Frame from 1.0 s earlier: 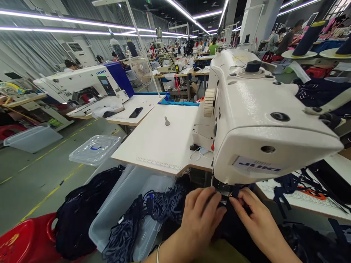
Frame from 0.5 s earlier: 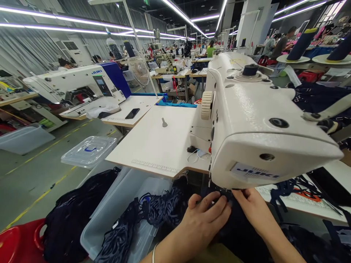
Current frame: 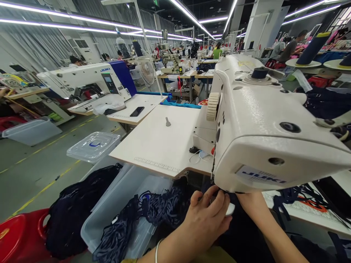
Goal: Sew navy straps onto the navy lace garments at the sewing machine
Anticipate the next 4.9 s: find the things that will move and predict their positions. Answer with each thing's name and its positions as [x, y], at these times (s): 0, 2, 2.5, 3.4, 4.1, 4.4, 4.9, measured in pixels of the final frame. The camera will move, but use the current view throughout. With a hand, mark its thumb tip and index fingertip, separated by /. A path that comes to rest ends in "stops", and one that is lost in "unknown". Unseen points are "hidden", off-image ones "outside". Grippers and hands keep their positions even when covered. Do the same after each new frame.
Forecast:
navy lace garment: [236, 226] [238, 227] [246, 239] [227, 229] [228, 227] [234, 224] [234, 220]
left hand: [229, 215]/[228, 197] [225, 248]/[222, 238] [225, 244]/[223, 219] [228, 240]/[226, 230] [218, 210]/[229, 203] [219, 210]/[230, 202] [217, 205]/[226, 192]

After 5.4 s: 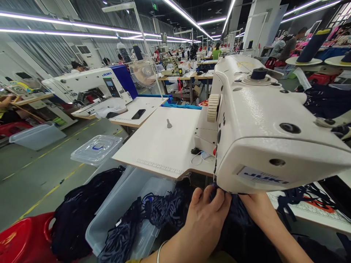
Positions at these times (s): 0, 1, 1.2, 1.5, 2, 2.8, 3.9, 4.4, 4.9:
navy lace garment: [239, 221] [239, 223] [241, 225] [239, 225] [239, 221] [228, 222] [147, 201] outside [135, 229]
bunch of navy lace garments: [166, 208] [166, 208] [166, 208] [166, 208] [166, 208] [166, 208] [157, 201] outside outside
navy lace garment: hidden hidden hidden hidden hidden hidden [207, 215] [207, 215] [223, 261]
left hand: [221, 206]/[230, 193] [221, 205]/[228, 194] [224, 208]/[231, 195] [227, 222]/[229, 199] [232, 220]/[233, 197] [224, 233]/[222, 204] [136, 208]/[133, 203] outside outside/[219, 219]
right hand: [237, 186]/[229, 182] [238, 185]/[230, 182] [238, 185]/[231, 184] [237, 190]/[234, 189] stops

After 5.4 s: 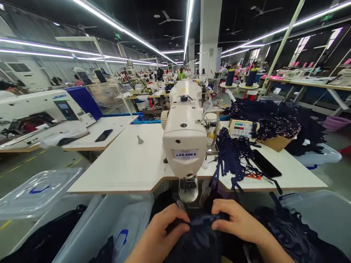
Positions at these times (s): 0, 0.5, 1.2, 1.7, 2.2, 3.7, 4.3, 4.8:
navy lace garment: [199, 237] [205, 222] [195, 215] [190, 215] [189, 220] [191, 216] [198, 215] [199, 214]
navy strap: hidden [218, 170] [213, 174] [209, 177] [198, 185] [198, 182] [195, 186] [195, 186]
left hand: [191, 229]/[192, 225] [197, 207]/[186, 221] [188, 196]/[192, 194] [189, 200]/[194, 197] [190, 201]/[196, 196] [190, 198]/[197, 193] [193, 201]/[194, 191] [193, 199]/[195, 189]
right hand: [208, 230]/[211, 224] [221, 163]/[217, 168] [214, 155]/[215, 155] [208, 175]/[208, 176] [195, 184]/[198, 181] [195, 181]/[199, 174] [195, 179]/[194, 172] [195, 179]/[193, 175]

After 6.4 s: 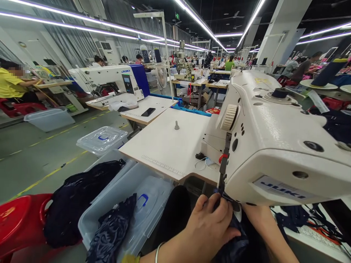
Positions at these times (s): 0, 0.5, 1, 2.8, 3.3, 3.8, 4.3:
navy lace garment: [239, 241] [235, 245] [239, 243] [248, 253] [225, 241] [236, 238] [238, 240]
left hand: [241, 236]/[232, 206] [239, 232]/[235, 208] [241, 230]/[238, 207] [250, 261]/[238, 244] [219, 209]/[217, 206] [232, 226]/[238, 213] [238, 224]/[238, 206]
right hand: [234, 191]/[233, 191] [234, 190]/[232, 193] [232, 191]/[230, 190] [242, 248]/[244, 260] [231, 209]/[227, 206] [241, 206]/[242, 210] [240, 200]/[241, 200]

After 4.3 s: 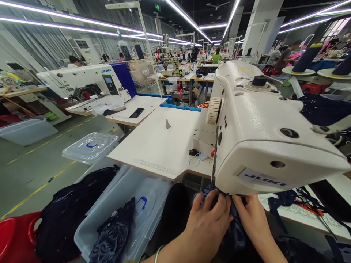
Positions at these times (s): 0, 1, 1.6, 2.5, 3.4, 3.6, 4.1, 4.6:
navy lace garment: [233, 230] [246, 220] [232, 228] [229, 232] [228, 229] [229, 229] [227, 228] [217, 208]
left hand: [231, 215]/[230, 198] [249, 246]/[229, 199] [201, 204]/[205, 192] [214, 214]/[227, 204] [214, 211]/[225, 202] [215, 212]/[225, 202] [213, 213]/[223, 202] [205, 195]/[210, 197]
right hand: [233, 192]/[234, 191] [270, 208]/[273, 212] [267, 209]/[261, 202] [234, 197]/[229, 197] [233, 194]/[230, 201] [233, 194]/[228, 198] [233, 193]/[230, 202] [237, 192]/[232, 190]

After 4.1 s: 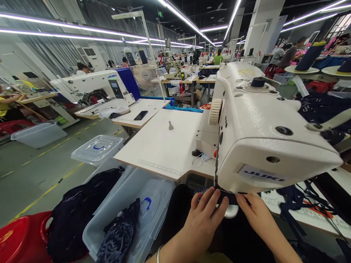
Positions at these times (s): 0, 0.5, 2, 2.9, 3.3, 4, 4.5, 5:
navy lace garment: [230, 226] [221, 208] [247, 241] [232, 246] [243, 249] [243, 253] [236, 252] [230, 251]
navy strap: [231, 199] [230, 197] [257, 214] [230, 210] [238, 217] [238, 224] [233, 225] [230, 225]
left hand: [216, 212]/[227, 201] [208, 194]/[213, 197] [185, 185]/[184, 183] [226, 225]/[231, 215] [232, 224]/[235, 219] [232, 232]/[233, 229] [226, 240]/[219, 226] [232, 239]/[231, 235]
right hand: [236, 193]/[234, 201] [240, 191]/[235, 189] [261, 224]/[260, 217] [239, 225]/[228, 208] [245, 218]/[239, 214] [242, 231]/[236, 215] unknown

